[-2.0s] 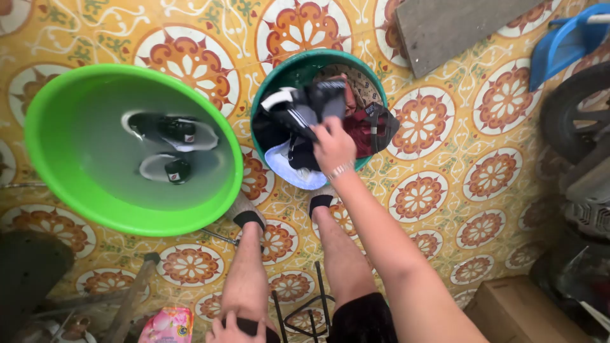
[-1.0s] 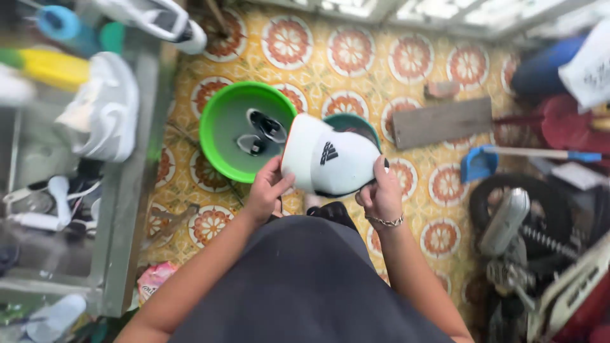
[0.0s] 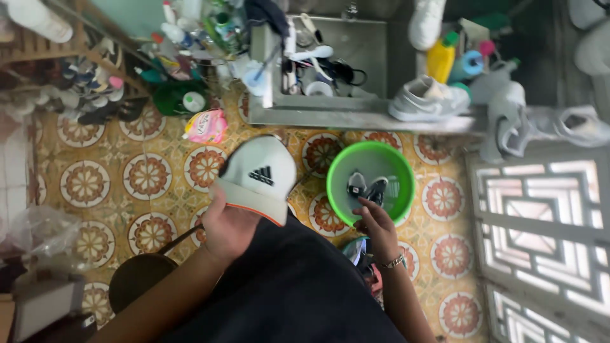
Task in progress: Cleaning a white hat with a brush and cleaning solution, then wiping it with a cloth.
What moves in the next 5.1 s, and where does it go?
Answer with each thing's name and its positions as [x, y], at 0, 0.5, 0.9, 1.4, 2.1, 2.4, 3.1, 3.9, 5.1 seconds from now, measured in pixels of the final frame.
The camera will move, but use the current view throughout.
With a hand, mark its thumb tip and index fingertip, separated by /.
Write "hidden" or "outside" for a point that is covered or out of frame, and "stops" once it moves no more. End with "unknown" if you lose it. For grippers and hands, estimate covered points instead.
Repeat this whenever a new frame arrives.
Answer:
white and black Adidas cap: [257, 177] [260, 174] [265, 159] [278, 118] [321, 126] [325, 134] [327, 141] [327, 141] [304, 119]
thin blue paintbrush: hidden [348, 111] [372, 119] [386, 116] [475, 78] [471, 86] [473, 98] [469, 107] [442, 102]
left hand: [215, 187]/[247, 173] [250, 201]/[263, 182] [254, 194]/[260, 168] [266, 175]/[272, 138] [285, 188]/[300, 146] [290, 195]/[301, 139] [292, 197]/[303, 148] [293, 197]/[302, 144] [311, 163]/[303, 131]
right hand: [365, 210]/[361, 200] [347, 118]/[367, 94] [361, 116]/[361, 112] [377, 116]/[379, 113] [530, 66]/[517, 62] [522, 69]/[510, 67] [514, 97]/[517, 95] [507, 105]/[508, 106] [460, 99]/[464, 96]

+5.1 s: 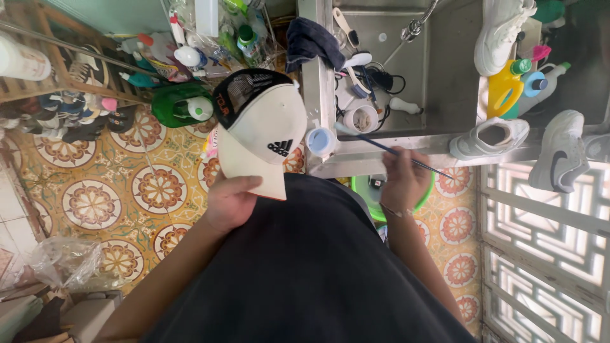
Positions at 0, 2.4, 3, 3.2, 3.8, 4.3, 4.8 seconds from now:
white and black Adidas cap: [260, 131] hidden [297, 117] [269, 114] [270, 113] [285, 119] [288, 124]
thin blue paintbrush: [393, 152] [525, 96] [381, 133] [349, 142] [374, 145] [386, 135] [401, 141]
right hand: [407, 153]/[412, 152] [548, 99]/[550, 105] [357, 139]/[358, 137] [343, 143]/[346, 142] [377, 141]/[380, 147] [412, 140]/[421, 138] [414, 150]/[430, 151]

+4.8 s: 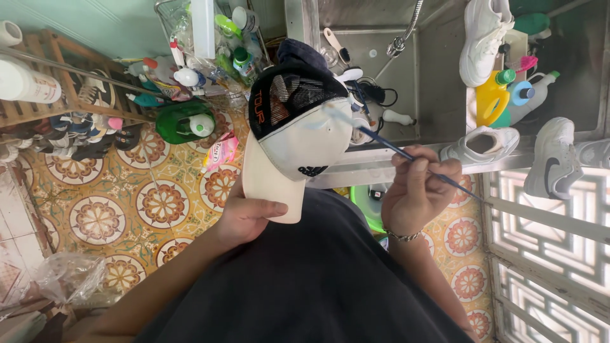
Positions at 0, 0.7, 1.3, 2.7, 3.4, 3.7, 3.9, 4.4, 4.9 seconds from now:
white and black Adidas cap: [295, 139] [294, 135] [301, 133] [255, 118] [256, 127] [266, 122] [282, 122] [293, 125] [291, 129]
thin blue paintbrush: [405, 155] [404, 162] [381, 182] [394, 157] [355, 150] [395, 159] [379, 165] [370, 177] [380, 175]
left hand: [281, 208]/[285, 162] [281, 210]/[284, 166] [289, 208]/[291, 158] [266, 166]/[260, 131] [262, 177]/[259, 139] [293, 190]/[285, 149] [310, 199]/[301, 157] [321, 212]/[302, 153] [316, 213]/[299, 155]
right hand: [419, 164]/[434, 165] [414, 169]/[429, 171] [402, 181]/[419, 184] [394, 153]/[399, 158] [351, 146]/[357, 150] [413, 159]/[416, 165] [387, 163]/[402, 165] [377, 177]/[393, 178] [393, 178]/[408, 181]

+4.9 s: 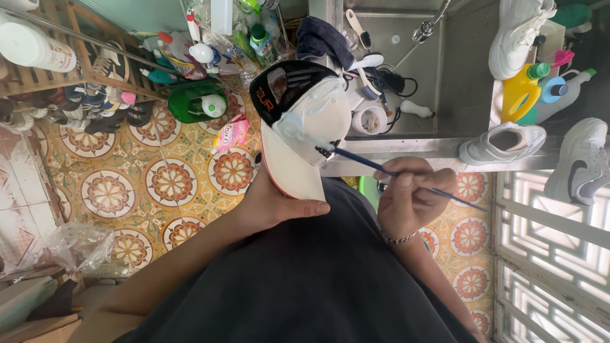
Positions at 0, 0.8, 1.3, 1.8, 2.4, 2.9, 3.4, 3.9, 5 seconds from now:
white and black Adidas cap: [299, 126] [260, 123] [263, 130] [271, 134] [285, 151] [283, 149] [281, 150] [277, 151] [249, 133]
thin blue paintbrush: [389, 171] [393, 150] [341, 150] [412, 144] [414, 140] [414, 153] [401, 144] [402, 148] [330, 148]
left hand: [324, 209]/[307, 152] [270, 172]/[268, 134] [249, 180]/[254, 140] [252, 204]/[257, 148] [253, 225]/[268, 166] [247, 224]/[270, 167] [239, 226]/[265, 165] [234, 224]/[261, 165] [219, 188]/[236, 150]
right hand: [402, 175]/[417, 178] [389, 144]/[398, 148] [326, 147]/[331, 148] [435, 141]/[434, 146] [438, 146]/[450, 147] [440, 148]/[453, 148] [439, 140]/[446, 141] [432, 140]/[434, 150] [318, 145]/[326, 147]

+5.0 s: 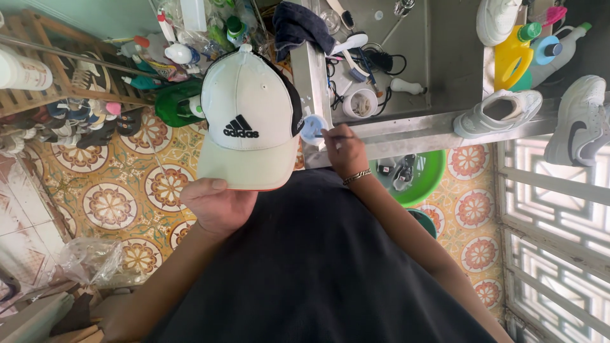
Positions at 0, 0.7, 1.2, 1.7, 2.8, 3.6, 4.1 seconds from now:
white and black Adidas cap: [250, 121] [270, 126] [278, 129] [281, 129] [279, 133] [249, 128] [282, 125]
thin blue paintbrush: [336, 136] [390, 134] [405, 133] [398, 158] [407, 149] [343, 131] [388, 155]
left hand: [217, 180]/[235, 139] [225, 180]/[253, 140] [221, 183]/[261, 141] [222, 182]/[263, 143] [223, 186]/[263, 142] [219, 173]/[237, 139] [249, 167]/[269, 135]
right hand: [324, 133]/[332, 135] [419, 129]/[423, 130] [426, 137]/[438, 136] [423, 151]/[439, 149] [428, 143]/[439, 142] [335, 127]/[344, 128] [409, 150]/[419, 152]

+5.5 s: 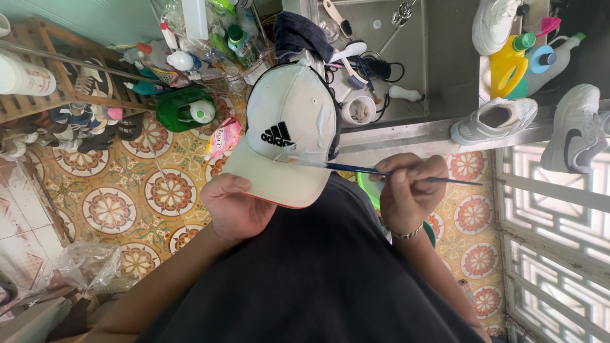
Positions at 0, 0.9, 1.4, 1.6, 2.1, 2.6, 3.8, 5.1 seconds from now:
white and black Adidas cap: [286, 135] [282, 140] [279, 135] [261, 123] [265, 125] [272, 135] [287, 151] [290, 142]
thin blue paintbrush: [383, 172] [411, 161] [400, 169] [406, 141] [340, 144] [410, 141] [422, 139] [438, 175]
left hand: [241, 181]/[267, 148] [226, 180]/[265, 142] [227, 186]/[261, 136] [224, 181]/[246, 136] [234, 177]/[252, 142] [236, 184]/[254, 135] [232, 193]/[271, 147] [249, 202]/[270, 146]
right hand: [405, 166]/[421, 166] [429, 159]/[443, 161] [415, 164]/[429, 163] [420, 141]/[432, 143] [332, 142]/[334, 141] [423, 141]/[429, 142] [442, 147]/[456, 146] [443, 171]/[460, 176]

